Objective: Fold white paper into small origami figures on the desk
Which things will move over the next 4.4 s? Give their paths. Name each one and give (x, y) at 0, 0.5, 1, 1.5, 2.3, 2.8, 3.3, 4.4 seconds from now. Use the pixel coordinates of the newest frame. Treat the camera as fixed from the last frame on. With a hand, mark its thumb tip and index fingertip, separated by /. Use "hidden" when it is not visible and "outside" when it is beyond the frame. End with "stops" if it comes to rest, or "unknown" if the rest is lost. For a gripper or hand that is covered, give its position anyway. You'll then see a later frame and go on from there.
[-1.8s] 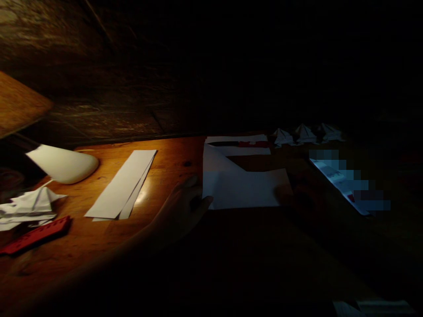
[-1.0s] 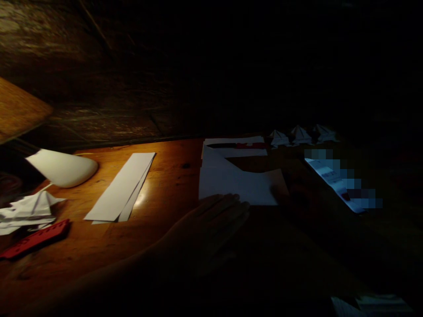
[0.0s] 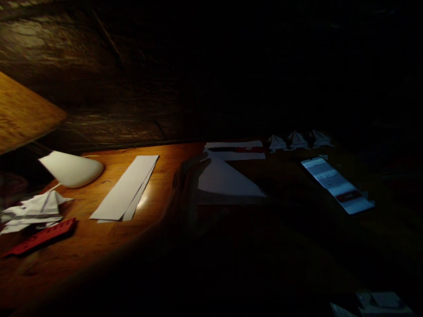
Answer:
white paper sheet: (225, 183) (233, 197) (235, 206) (231, 190) (233, 189) (231, 189) (231, 186) (229, 185)
left hand: (229, 211)/(217, 162) (212, 239)/(227, 198) (207, 211)/(218, 212) (206, 204)/(207, 199) (206, 199)/(198, 206) (204, 200)/(192, 205) (210, 210)/(233, 210) (224, 254)/(237, 210)
right hand: (280, 200)/(277, 186) (275, 219)/(266, 204) (269, 204)/(263, 203) unknown

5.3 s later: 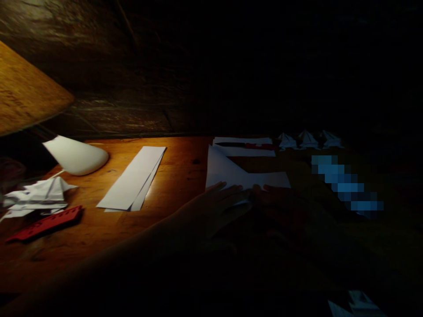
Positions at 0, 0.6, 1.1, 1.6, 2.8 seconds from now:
left hand: (235, 247)/(251, 208) (236, 248)/(249, 208) (225, 236)/(236, 209) (225, 232)/(234, 210) (224, 239)/(238, 212)
right hand: (267, 227)/(255, 204) (281, 210)/(274, 195) (283, 206)/(281, 189) (275, 225)/(263, 199) (259, 242)/(246, 206)

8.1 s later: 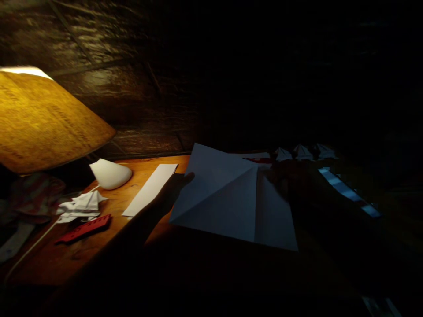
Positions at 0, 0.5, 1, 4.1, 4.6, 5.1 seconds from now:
white paper sheet: (241, 191) (240, 187) (240, 183) (235, 226) (237, 223) (237, 217)

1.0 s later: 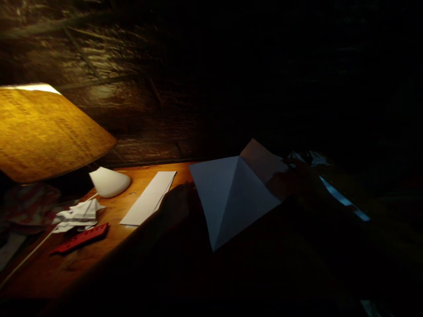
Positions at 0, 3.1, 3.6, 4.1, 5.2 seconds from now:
white paper sheet: (237, 189) (232, 233) (234, 229) (234, 223) (229, 243)
left hand: (194, 178)/(201, 175) (209, 198)/(207, 195) (209, 198)/(205, 194) (200, 189)/(194, 176) (232, 229)/(234, 195)
right hand: (276, 171)/(278, 164) (261, 194)/(264, 191) (261, 186)/(261, 188) (257, 188)/(259, 183) (232, 248)/(233, 194)

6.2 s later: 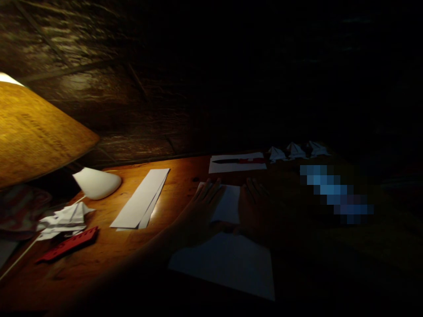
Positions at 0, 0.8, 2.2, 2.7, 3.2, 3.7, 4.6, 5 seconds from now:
white paper sheet: (226, 240) (225, 236) (232, 231) (228, 229) (208, 216) (209, 216) (206, 214) (205, 213)
red-handled knife: (239, 160) (239, 160) (239, 160) (239, 160) (239, 160) (239, 161) (248, 198) (251, 198)
left hand: (229, 225)/(227, 190) (226, 212)/(222, 184) (224, 209)/(216, 184) (232, 221)/(229, 186) (211, 215)/(232, 197) (224, 224)/(231, 192) (226, 222)/(221, 183) (226, 222)/(222, 185)
right hand: (230, 227)/(242, 188) (231, 214)/(239, 188) (236, 209)/(246, 186) (232, 205)/(243, 188) (265, 169)/(260, 160) (250, 162)/(252, 158) (275, 191)/(274, 179) (282, 205)/(279, 196)

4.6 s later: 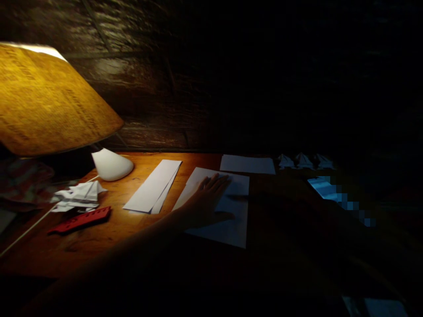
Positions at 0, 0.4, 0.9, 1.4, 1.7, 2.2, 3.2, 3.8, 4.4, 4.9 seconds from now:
white paper sheet: (215, 208) (214, 207) (215, 206) (219, 219) (220, 222) stops
red-handled knife: (254, 198) (258, 198) (265, 193) hidden hidden hidden hidden hidden hidden hidden
left hand: (233, 218)/(232, 181) (233, 217)/(232, 183) (233, 217)/(232, 184) (231, 235)/(242, 198) (231, 240)/(247, 207) unknown
right hand: (280, 195)/(280, 184) (287, 208)/(284, 200) (290, 200)/(288, 197) (284, 205)/(280, 204) (276, 204)/(273, 200) (286, 198)/(280, 199) unknown

